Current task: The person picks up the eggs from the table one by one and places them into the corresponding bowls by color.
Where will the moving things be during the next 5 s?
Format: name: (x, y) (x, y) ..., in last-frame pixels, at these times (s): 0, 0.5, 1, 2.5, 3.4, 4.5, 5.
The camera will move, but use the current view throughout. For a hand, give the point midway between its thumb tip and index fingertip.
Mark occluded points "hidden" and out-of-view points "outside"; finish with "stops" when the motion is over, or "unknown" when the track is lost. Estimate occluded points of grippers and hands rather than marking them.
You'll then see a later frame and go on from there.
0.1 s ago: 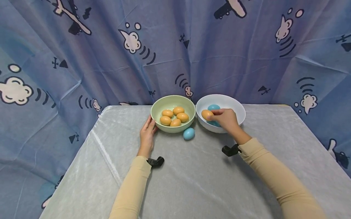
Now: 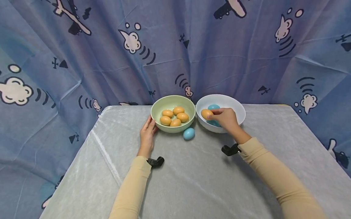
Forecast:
orange egg: (207, 114) (204, 111) (193, 112) (173, 116) stops
right hand: (214, 114) (211, 110) (200, 111) (181, 115) (189, 118) (199, 129) (198, 132)

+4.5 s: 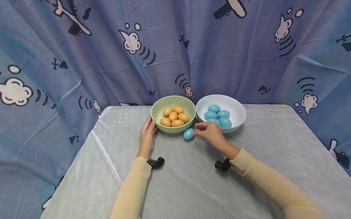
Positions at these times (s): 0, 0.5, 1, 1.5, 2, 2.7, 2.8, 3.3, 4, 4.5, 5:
blue egg: (189, 134) (189, 134) (189, 134) (188, 134) (188, 136) (187, 135) (187, 136) (188, 131) (207, 111) (207, 113) (207, 116)
right hand: (199, 129) (198, 133) (197, 132) (195, 131) (196, 134) (193, 134) (192, 134) (194, 130) (214, 110) (214, 112) (213, 114)

